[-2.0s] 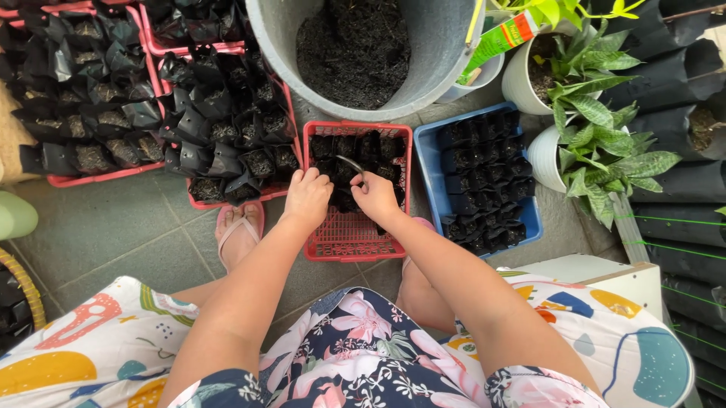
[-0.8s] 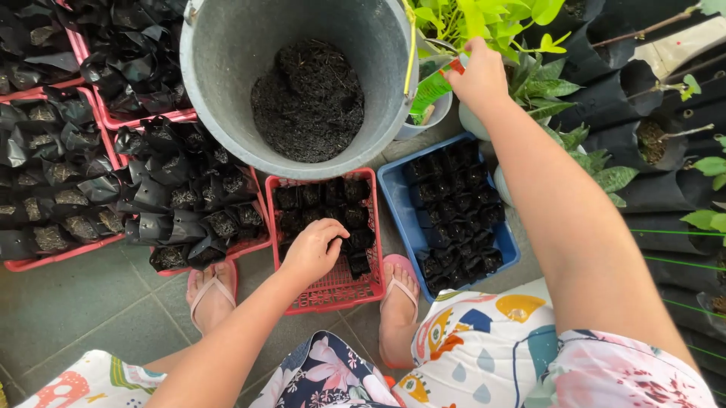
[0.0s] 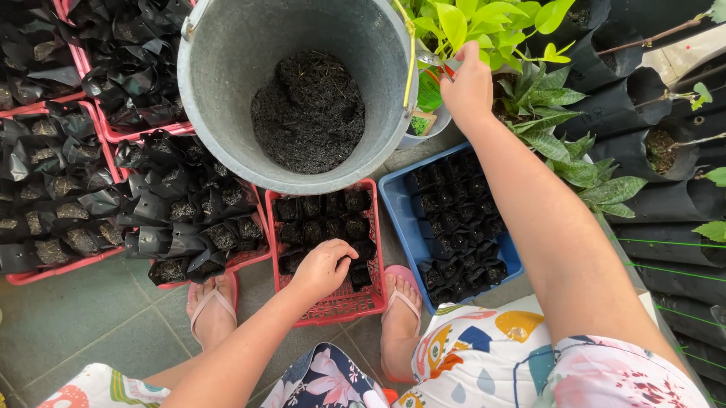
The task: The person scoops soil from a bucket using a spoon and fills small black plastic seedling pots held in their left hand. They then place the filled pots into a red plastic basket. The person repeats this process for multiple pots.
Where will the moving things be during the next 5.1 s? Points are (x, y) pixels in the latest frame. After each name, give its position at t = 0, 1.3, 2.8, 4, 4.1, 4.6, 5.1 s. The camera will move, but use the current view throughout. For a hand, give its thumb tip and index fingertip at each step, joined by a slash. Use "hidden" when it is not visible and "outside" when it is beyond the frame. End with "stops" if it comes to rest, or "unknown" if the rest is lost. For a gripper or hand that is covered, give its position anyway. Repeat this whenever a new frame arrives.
metal spoon: (431, 60) hidden (405, 172) (342, 265) (339, 274) (420, 253) (411, 298)
small black seedling pot: hidden hidden (422, 184) (353, 239) (353, 251) (360, 248) (351, 279)
left hand: (345, 262)/(353, 259) (352, 253)/(360, 253) (355, 255)/(362, 254) (334, 214)/(374, 234) (330, 216)/(372, 218) (328, 212)/(367, 211) (329, 216)/(372, 214)
right hand: (449, 80)/(460, 59) (424, 119)/(430, 128) (433, 182)/(426, 178) (380, 261)/(380, 264) (373, 272)/(374, 273) (401, 274)/(372, 274) (363, 302)/(353, 299)

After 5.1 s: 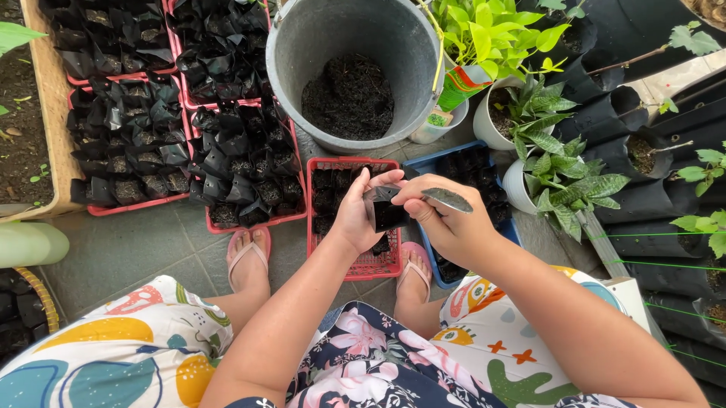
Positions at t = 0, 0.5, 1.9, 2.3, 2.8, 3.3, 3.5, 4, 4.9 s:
metal spoon: (445, 199) (419, 215) (425, 216) (424, 226) (420, 215) (442, 203) (432, 206) (418, 201) (436, 200)
small black seedling pot: (385, 209) (383, 206) (383, 201) (381, 197) (380, 199) (379, 199) (379, 197) (380, 191) (382, 185)
left hand: (364, 167)/(400, 170) (368, 167)/(405, 171) (369, 172)/(393, 165) (367, 168)/(391, 161) (366, 169)/(392, 163) (364, 167)/(390, 162) (366, 163)/(392, 158) (371, 155)/(399, 149) (360, 152)/(389, 147)
right hand: (408, 198)/(397, 203) (392, 204)/(389, 208) (400, 193)/(390, 184) (390, 211)/(377, 203) (390, 206)/(378, 201) (405, 199)/(390, 193) (401, 200)/(385, 193) (392, 183)/(381, 177) (401, 174)/(393, 173)

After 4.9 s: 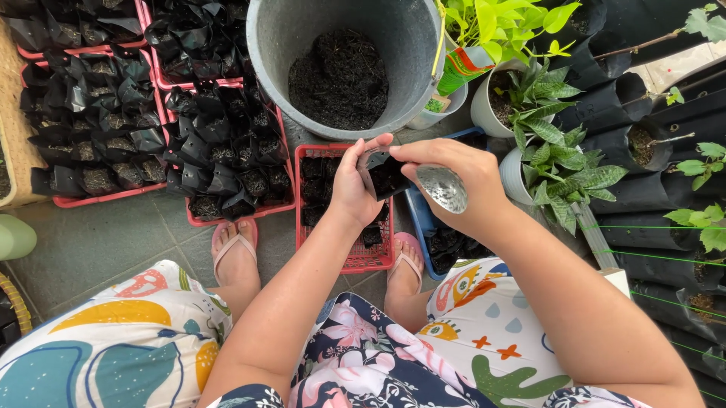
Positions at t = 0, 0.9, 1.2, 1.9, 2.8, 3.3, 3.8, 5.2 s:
metal spoon: (440, 188) (435, 175) (439, 179) (389, 129) (383, 158) (452, 106) (469, 117) (616, 47)
small black seedling pot: (382, 173) (379, 174) (380, 173) (372, 163) (382, 197) (353, 240) (357, 237) hidden
left hand: (359, 140)/(388, 134) (359, 136)/(391, 132) (362, 135)/(394, 132) (345, 130)/(370, 124) (376, 193)/(380, 172) (341, 230)/(347, 224) (348, 234)/(340, 227) (437, 183)/(441, 166)
right hand: (404, 161)/(396, 161) (393, 173)/(386, 169) (404, 175)/(393, 166) (388, 163)/(395, 146) (401, 189)/(400, 189) (454, 158)/(459, 145) (470, 168)/(472, 151) (591, 104)/(594, 95)

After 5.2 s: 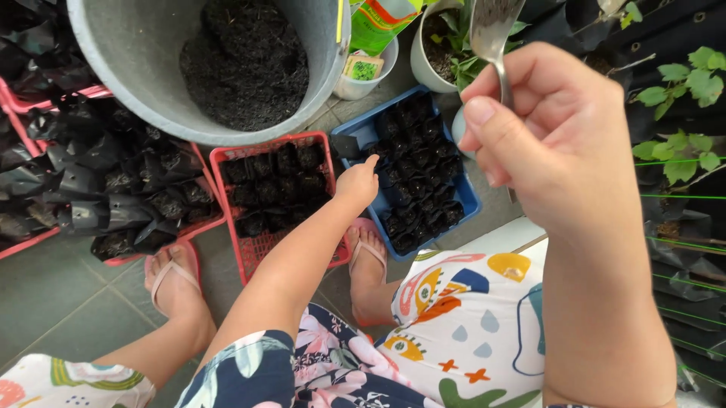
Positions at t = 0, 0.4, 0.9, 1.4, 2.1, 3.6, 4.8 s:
metal spoon: (495, 28) (483, 26) (383, 60) (285, 139) (196, 199) (294, 256) (295, 257)
small black seedling pot: hidden (383, 161) (377, 168) (328, 215) (276, 228) (266, 235) (256, 228)
left hand: (372, 177)/(373, 156) (373, 165)/(374, 166) (361, 175)/(367, 173) (310, 215)/(313, 213) (246, 177)/(291, 182) (243, 179)/(293, 173) (217, 180)/(265, 162)
right hand: (478, 112)/(481, 98) (468, 119)/(470, 100) (409, 146)/(397, 127) (336, 175)/(328, 174) (269, 222)/(267, 226) (244, 255)/(239, 265) (243, 234)/(223, 241)

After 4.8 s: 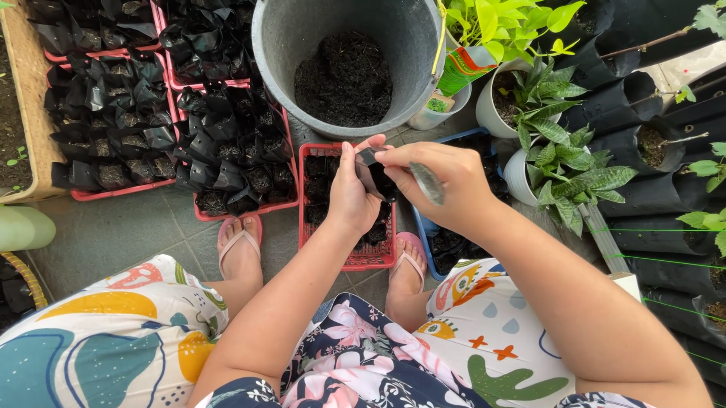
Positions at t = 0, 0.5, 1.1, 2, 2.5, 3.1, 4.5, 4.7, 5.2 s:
metal spoon: (427, 182) (435, 149) (428, 199) (431, 170) (469, 147) (439, 172) (466, 147) (495, 80) (504, 98)
small black seedling pot: (377, 175) (375, 157) (386, 168) (382, 166) (384, 165) (381, 167) (368, 157) (368, 157) (355, 149)
left hand: (343, 141)/(380, 136) (343, 129)/(378, 123) (361, 128)/(400, 130) (357, 133)/(393, 128) (358, 131)/(393, 128) (358, 131)/(393, 125) (334, 133)/(365, 127) (335, 130)/(365, 125) (332, 132)/(358, 134)
right hand: (392, 161)/(383, 160) (400, 141)/(393, 139) (398, 188)/(388, 184) (398, 162)/(388, 153) (400, 146)/(398, 136) (392, 160)/(384, 147) (406, 143)/(402, 137) (433, 102)/(429, 97) (438, 106)/(427, 91)

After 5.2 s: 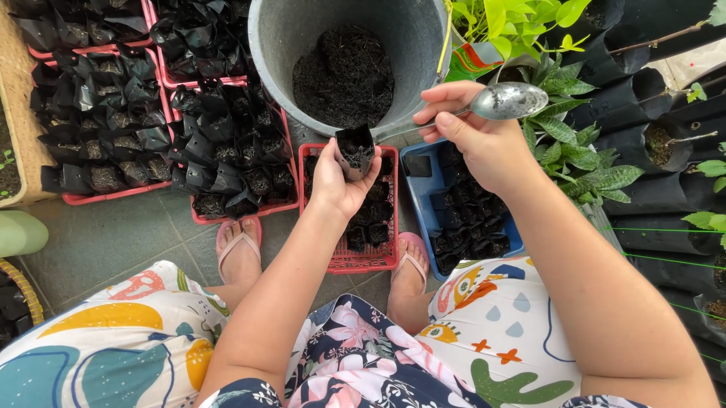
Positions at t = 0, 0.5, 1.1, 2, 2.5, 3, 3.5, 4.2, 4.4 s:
metal spoon: (505, 102) (396, 108) (386, 145) (411, 141) (417, 150) (431, 143) (501, 91) (532, 74) (513, 78)
small black seedling pot: (355, 152) (368, 161) (384, 183) (337, 244) (342, 236) (341, 232) (350, 222) stops
left hand: (332, 134)/(358, 137) (339, 143)/(361, 145) (388, 188)/(382, 158) (325, 232)/(333, 230) (328, 230)/(331, 226) (335, 226)/(334, 223) (342, 218)/(328, 236) (434, 232)/(434, 233) (443, 226)/(440, 226)
right hand: (439, 110)/(428, 94) (383, 153)/(388, 134) (408, 169)/(404, 167) (414, 179)/(410, 161) (425, 193)/(417, 166) (438, 188)/(434, 169) (493, 139)/(488, 127) (519, 113)/(519, 100) (511, 114)/(518, 111)

